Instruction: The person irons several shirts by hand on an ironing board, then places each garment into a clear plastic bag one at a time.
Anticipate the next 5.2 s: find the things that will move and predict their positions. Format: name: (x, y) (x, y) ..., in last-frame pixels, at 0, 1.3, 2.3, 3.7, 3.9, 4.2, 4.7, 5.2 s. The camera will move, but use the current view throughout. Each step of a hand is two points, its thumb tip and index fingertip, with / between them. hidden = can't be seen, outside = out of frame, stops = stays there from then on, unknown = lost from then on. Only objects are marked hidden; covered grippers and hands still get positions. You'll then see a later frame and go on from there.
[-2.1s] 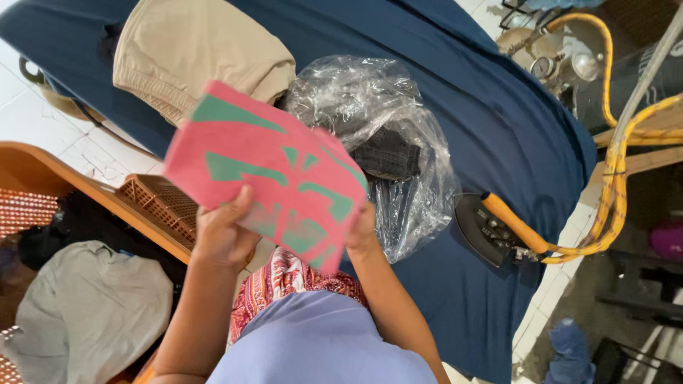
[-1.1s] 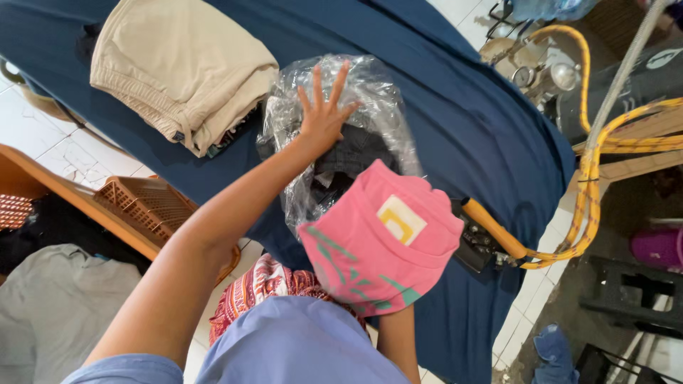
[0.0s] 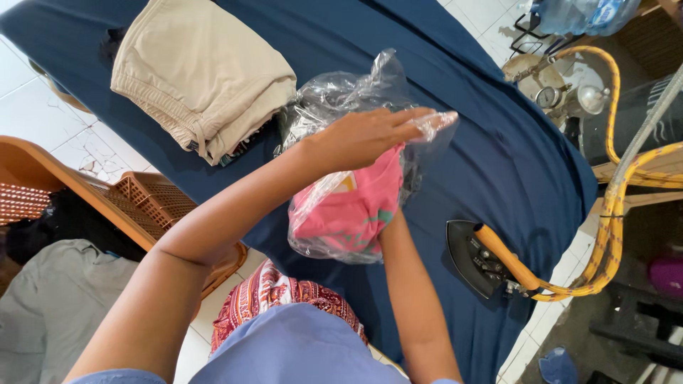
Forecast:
pink shirt with green print: (347, 203) (366, 141) (373, 137) (369, 149) stops
left hand: (383, 140)/(423, 125) (351, 127)/(381, 106) (352, 134)/(368, 97) (355, 15)/(348, 17) unknown
right hand: (362, 144)/(361, 124) (371, 167)/(385, 141) (324, 199)/(320, 180) (436, 207)/(440, 204) (459, 208)/(455, 209) (478, 203)/(478, 196) (456, 193)/(461, 187) (465, 209)/(469, 207)

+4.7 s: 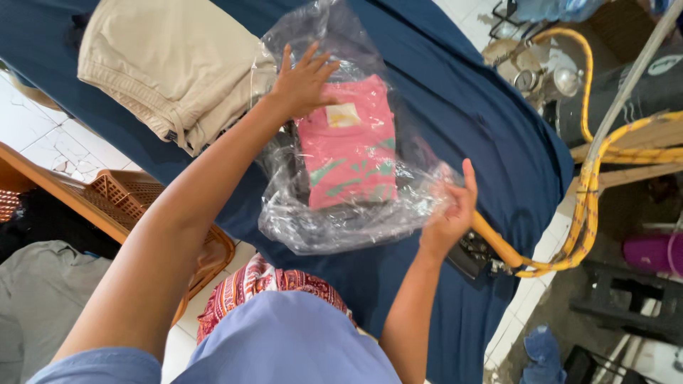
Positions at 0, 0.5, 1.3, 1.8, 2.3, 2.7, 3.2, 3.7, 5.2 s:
pink shirt with green print: (347, 144) (347, 144) (350, 162) (334, 155) (334, 156) (338, 160) (347, 164) (349, 168) (397, 174)
clear plastic bag: (347, 139) (344, 157) (356, 150) (325, 149) (322, 152) (327, 154) (336, 155) (333, 155) (386, 176)
left hand: (338, 102)/(334, 60) (356, 101)/(356, 69) (387, 144)/(399, 109) (318, 169)/(299, 116) (324, 155)/(307, 112) (320, 130)/(323, 118) (313, 112)/(301, 125) (318, 136)/(312, 135) (324, 145)/(288, 93)
right hand: (437, 189)/(442, 183) (445, 205)/(449, 203) (365, 204)/(387, 179) (363, 189)/(386, 181) (362, 192)/(385, 189) (366, 196)/(375, 187) (404, 219)/(377, 188) (365, 197)/(360, 188) (408, 211)/(416, 198)

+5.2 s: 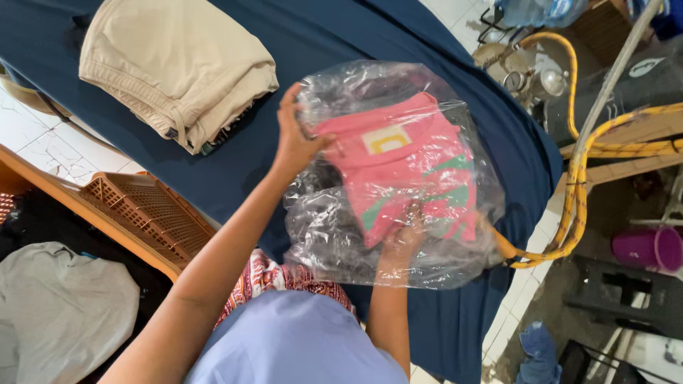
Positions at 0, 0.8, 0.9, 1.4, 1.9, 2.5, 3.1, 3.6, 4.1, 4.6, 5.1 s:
pink shirt with green print: (403, 169) (369, 166) (366, 168) (358, 148) (354, 109) (362, 113) (357, 128) (357, 128) (357, 128) (340, 163) (333, 155)
clear plastic bag: (393, 171) (361, 166) (355, 168) (363, 149) (351, 121) (345, 115) (360, 110) (329, 151) (327, 156) (327, 140) (328, 156)
left hand: (332, 141)/(297, 90) (318, 110)/(281, 55) (349, 102)/(320, 58) (403, 60)/(396, 45) (379, 141)/(406, 119) (334, 173)/(329, 117) (316, 158)/(317, 121) (246, 183)/(275, 166) (316, 170)/(304, 110) (301, 139)/(302, 109) (276, 166)/(278, 141)
right hand: (413, 206)/(420, 194) (382, 201)/(379, 186) (379, 203)/(378, 188) (364, 181)/(353, 184) (348, 179)/(362, 163) (406, 147)/(414, 147) (394, 169)/(438, 139) (343, 256)/(348, 229) (361, 216)/(415, 180) (374, 190)/(396, 168) (383, 222)/(400, 192)

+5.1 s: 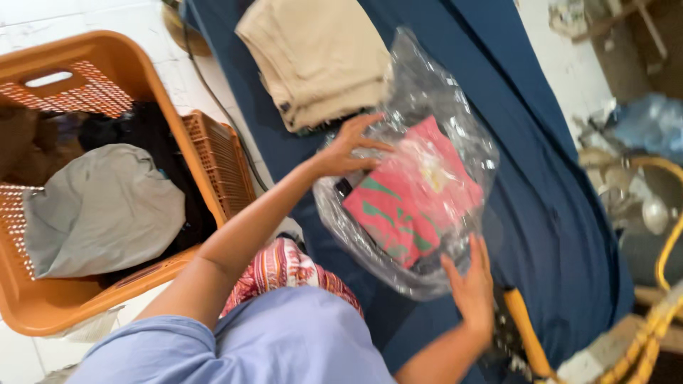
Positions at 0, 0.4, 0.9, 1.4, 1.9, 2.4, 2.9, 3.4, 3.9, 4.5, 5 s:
clear plastic bag: (411, 176) (409, 165) (409, 165) (409, 165) (409, 165) (409, 165) (409, 165) (424, 154) (432, 157) (446, 167) (435, 170)
folded beige shorts: (318, 55) (318, 55) (313, 44) (304, 22) (298, 52) (316, 80) (404, 252) (379, 267) (367, 232) (436, 207) (428, 200)
left hand: (375, 162)/(386, 142) (283, 101)/(274, 102) (279, 72)/(288, 76) (269, 102)/(282, 101) (251, 37)/(270, 36) (294, 85)/(309, 50) (386, 247)/(411, 224) (402, 186)/(411, 162) (464, 173)/(452, 165) (439, 169)/(457, 168) (384, 220)/(374, 218)
right hand: (445, 256)/(472, 236) (378, 209)/(387, 187) (321, 111)/(301, 53) (310, 39)/(300, 26) (285, 94)/(270, 67) (392, 131)/(389, 116) (439, 306)/(435, 270) (400, 299)/(410, 282) (396, 238)/(385, 226) (458, 225)/(457, 216) (452, 222)/(462, 203)

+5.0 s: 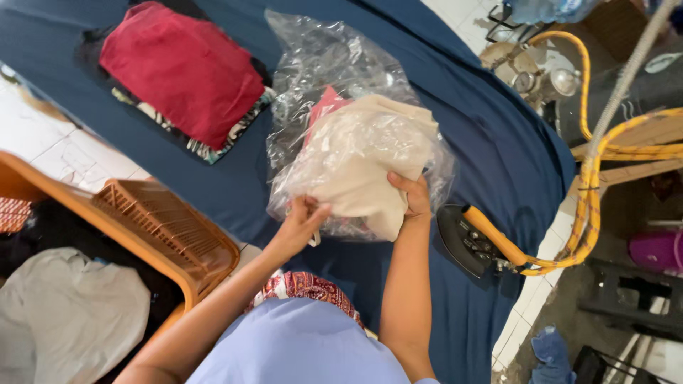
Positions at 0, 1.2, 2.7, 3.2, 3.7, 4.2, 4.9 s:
clear plastic bag: (354, 133) (356, 134) (283, 143) (283, 143) (283, 143) (283, 143) (347, 117)
folded beige shorts: (361, 165) (362, 145) (345, 143) stops
folded dark red garment: (184, 73) (184, 73) (184, 73) (184, 73) (150, 51) (295, 170) (332, 220)
left hand: (326, 206)/(319, 206) (322, 162)/(309, 152) (213, 127)/(219, 122) (194, 120)/(204, 126) (158, 72)/(143, 61) (240, 195)/(262, 110) (320, 224)/(326, 185)
right hand: (390, 178)/(392, 154) (401, 165)/(411, 141) (344, 178)/(328, 163) (251, 188)/(236, 181) (262, 181)/(252, 171) (352, 186)/(317, 166) (393, 177)/(415, 161)

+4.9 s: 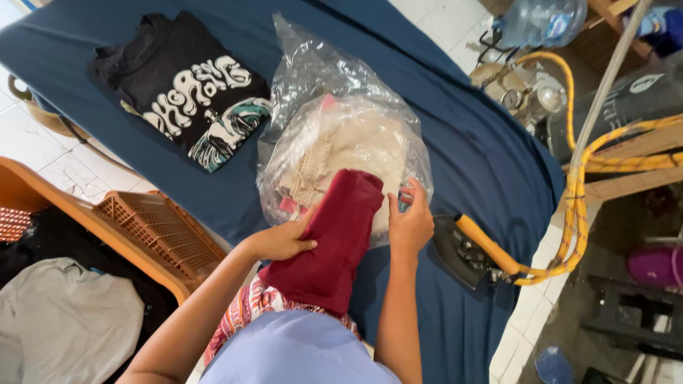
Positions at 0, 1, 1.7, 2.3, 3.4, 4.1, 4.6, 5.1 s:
folded dark red garment: (329, 240) (356, 169) (338, 171) (333, 158) stops
black T-shirt with white lettering: (187, 91) (187, 91) (187, 91) (187, 91) (198, 170) (348, 259) (369, 253) (350, 190)
left hand: (317, 244)/(323, 205) (344, 160)/(328, 126) (359, 234)/(363, 200) (224, 145)/(211, 148) (183, 238)/(201, 232) (285, 330)/(320, 310) (339, 258)/(341, 239) (338, 198)/(337, 174)
right hand: (389, 196)/(410, 180) (430, 158)/(436, 161) (356, 212)/(359, 207) (258, 204)/(248, 186) (253, 202)/(250, 195) (365, 251)/(346, 237) (404, 258)/(413, 245) (382, 172)/(404, 152)

